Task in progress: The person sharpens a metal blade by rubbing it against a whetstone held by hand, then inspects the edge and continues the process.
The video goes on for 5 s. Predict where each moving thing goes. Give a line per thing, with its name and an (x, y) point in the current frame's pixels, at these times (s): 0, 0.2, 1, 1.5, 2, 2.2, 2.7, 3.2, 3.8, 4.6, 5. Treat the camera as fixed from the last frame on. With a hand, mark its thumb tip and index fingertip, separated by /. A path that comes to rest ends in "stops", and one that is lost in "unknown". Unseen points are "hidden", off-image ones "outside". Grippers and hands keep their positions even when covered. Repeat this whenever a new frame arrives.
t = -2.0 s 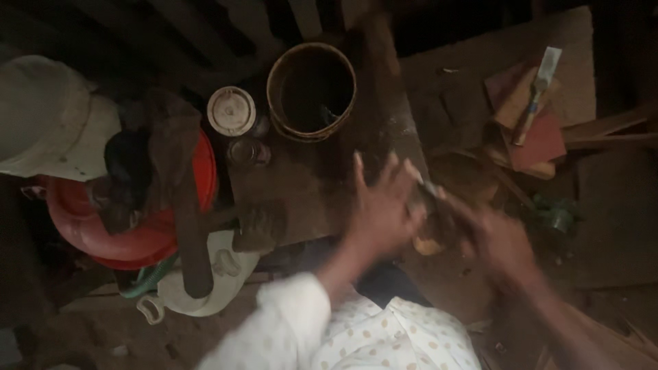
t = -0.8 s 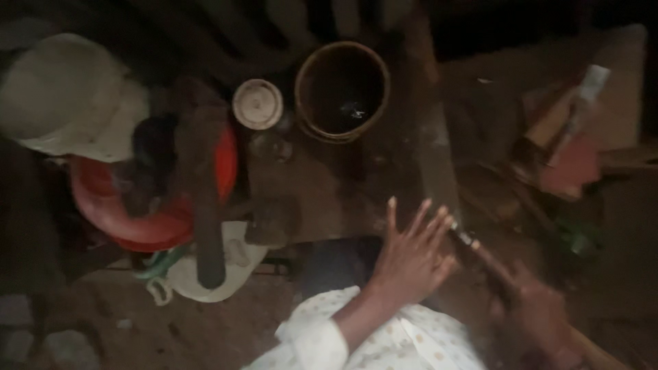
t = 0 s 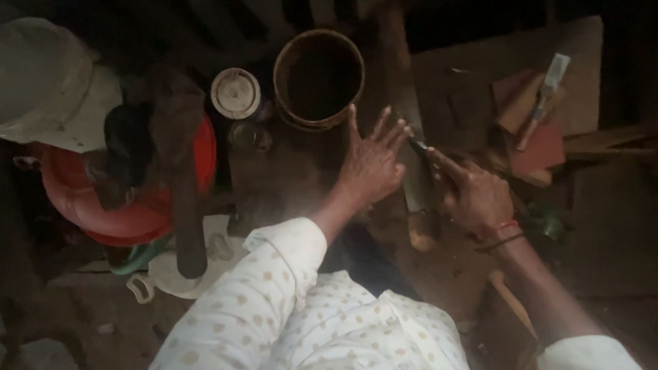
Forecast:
chisel with a thick light wooden handle: (444, 169) (462, 240) (460, 216) (457, 217) (458, 212) (456, 223) (451, 201) (442, 183) (454, 213) (459, 223) (451, 219)
left hand: (403, 173)/(408, 132) (422, 236)/(419, 192) (390, 197)/(403, 154) (400, 212)/(421, 171) (402, 217)/(418, 174) (412, 230)/(418, 188) (403, 204)/(412, 162) (393, 185)/(404, 144) (405, 208)/(416, 168) (390, 224)/(404, 182) (404, 225)/(420, 182)
right hand: (445, 192)/(432, 156) (465, 262)/(448, 214) (470, 227)/(449, 199) (474, 221)/(452, 208) (471, 233)/(448, 195) (469, 254)/(448, 213) (461, 233)/(440, 188) (442, 205)/(431, 168) (456, 239)/(444, 193) (466, 257)/(455, 209) (461, 256)/(448, 209)

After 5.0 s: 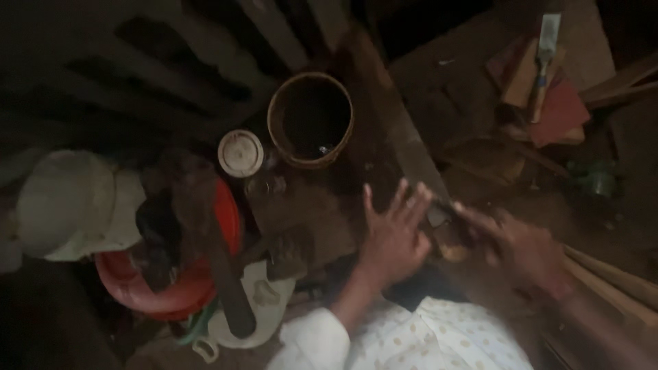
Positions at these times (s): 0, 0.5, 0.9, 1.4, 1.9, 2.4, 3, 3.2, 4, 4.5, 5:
chisel with a thick light wooden handle: (471, 221) (454, 188) (454, 176) (460, 175) (472, 186) (480, 202) (458, 181) (473, 209) (470, 199) (474, 208) (481, 219)
left hand: (424, 240)/(429, 194) (406, 208)/(411, 164) (401, 197)/(406, 155) (414, 200)/(417, 159) (426, 213)/(429, 168) (430, 224)/(436, 177) (410, 202)/(415, 160) (420, 225)/(426, 181) (422, 221)/(425, 177) (419, 226)/(424, 182) (432, 240)/(435, 194)
right hand: (494, 255)/(466, 211) (466, 213)/(442, 177) (475, 205)/(443, 164) (482, 209)/(452, 167) (497, 222)/(470, 181) (497, 236)/(468, 193) (462, 203)/(443, 170) (481, 233)/(456, 194) (480, 229)/(458, 186) (479, 229)/(453, 188) (492, 245)/(464, 199)

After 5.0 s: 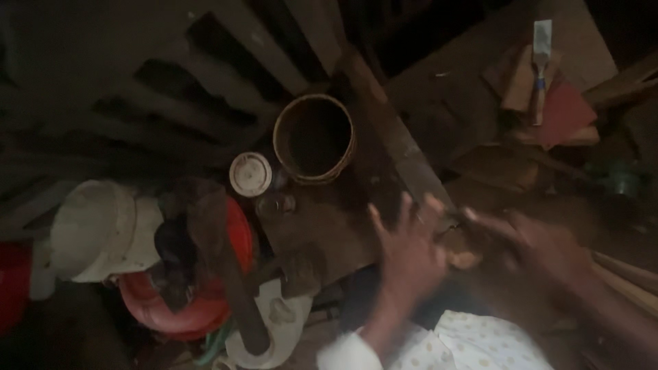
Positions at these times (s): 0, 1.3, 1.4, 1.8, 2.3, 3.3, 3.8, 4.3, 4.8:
chisel with a thick light wooden handle: (483, 225) (445, 177) (456, 183) (473, 236) (467, 234) (462, 244) (457, 242) (454, 240) (473, 257)
left hand: (435, 248)/(435, 203) (402, 202)/(398, 157) (402, 199)/(395, 155) (451, 201)/(450, 192) (436, 189)/(431, 183) (415, 167)/(415, 159) (412, 168)/(410, 164) (332, 141)/(328, 139) (446, 244)/(442, 213)
right hand: (497, 251)/(466, 206) (458, 195)/(432, 168) (462, 192)/(443, 168) (501, 227)/(458, 211) (492, 225)/(453, 209) (481, 244)/(446, 211) (477, 247)/(448, 218) (477, 246)/(453, 221) (501, 263)/(476, 239)

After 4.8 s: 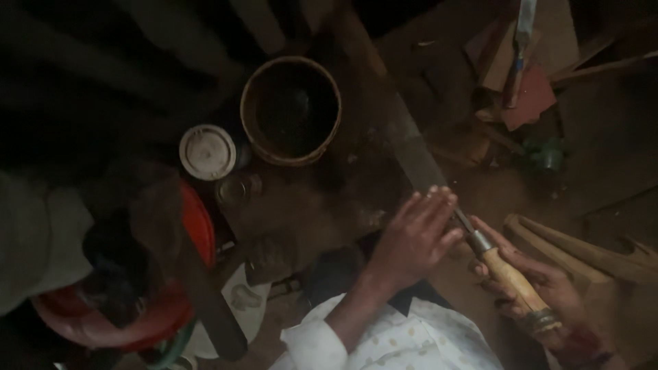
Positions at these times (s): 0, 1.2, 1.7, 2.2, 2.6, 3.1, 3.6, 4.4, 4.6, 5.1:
chisel with a thick light wooden handle: (480, 243) (464, 202) (459, 197) (455, 193) (471, 225) (479, 235) (481, 232) (463, 194) (488, 254) (488, 260)
left hand: (455, 231)/(449, 196) (458, 219)/(432, 168) (456, 218)/(430, 168) (453, 209)/(428, 160) (464, 234)/(439, 184) (476, 248)/(446, 195) (480, 241)/(447, 188) (466, 215)/(438, 165) (487, 261)/(455, 206) (487, 265)/(455, 210)
right hand: (509, 248)/(476, 221) (498, 213)/(468, 196) (493, 208)/(469, 200) (487, 206)/(460, 192) (502, 235)/(472, 217) (509, 243)/(478, 223) (513, 239)/(484, 222) (500, 211)/(474, 200) (515, 261)/(486, 238) (519, 264)/(490, 245)

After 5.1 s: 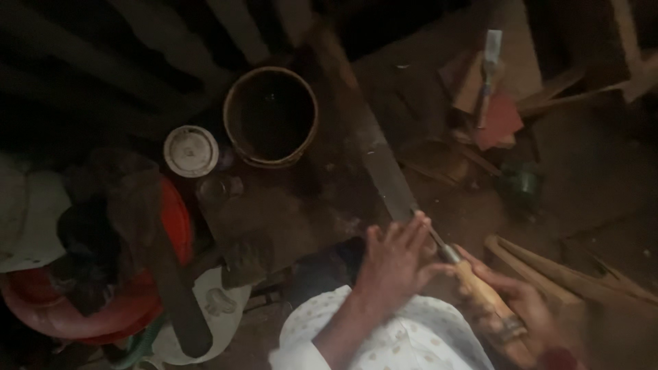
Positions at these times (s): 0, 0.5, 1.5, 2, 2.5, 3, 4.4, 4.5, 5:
chisel with a thick light wooden handle: (451, 256) (445, 250) (427, 224) (417, 216) (408, 213) (401, 205) (405, 215) (397, 200) (398, 209)
left hand: (448, 260)/(421, 210) (443, 255)/(418, 204) (427, 242)/(402, 194) (415, 230)/(390, 182) (406, 229)/(381, 183) (401, 225)/(375, 179) (405, 234)/(378, 189) (393, 217)/(367, 175) (398, 226)/(370, 181)
right hand: (478, 259)/(454, 243) (473, 255)/(449, 237) (459, 236)/(437, 224) (449, 229)/(426, 214) (443, 225)/(419, 211) (435, 219)/(411, 208) (441, 227)/(415, 217) (427, 209)/(404, 204) (430, 217)/(408, 213)

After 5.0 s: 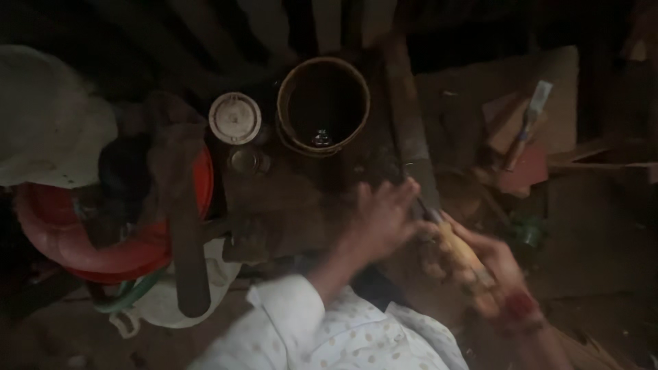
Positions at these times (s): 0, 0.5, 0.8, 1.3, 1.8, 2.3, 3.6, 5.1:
chisel with a thick light wooden handle: (436, 219) (437, 228) (439, 252) (445, 239) (447, 224) (452, 209) (463, 274) (461, 245)
left hand: (436, 235)/(415, 186) (433, 241)/(415, 195) (436, 261)/(417, 212) (443, 251)/(422, 202) (445, 237)/(427, 190) (451, 223)/(437, 173) (455, 275)/(446, 237) (462, 253)/(451, 205)
right hand: (465, 235)/(442, 226) (466, 247)/(447, 234) (466, 264)/(443, 246) (474, 258)/(451, 241) (473, 238)/(452, 233) (476, 228)/(454, 210) (484, 283)/(462, 259) (488, 264)/(465, 244)

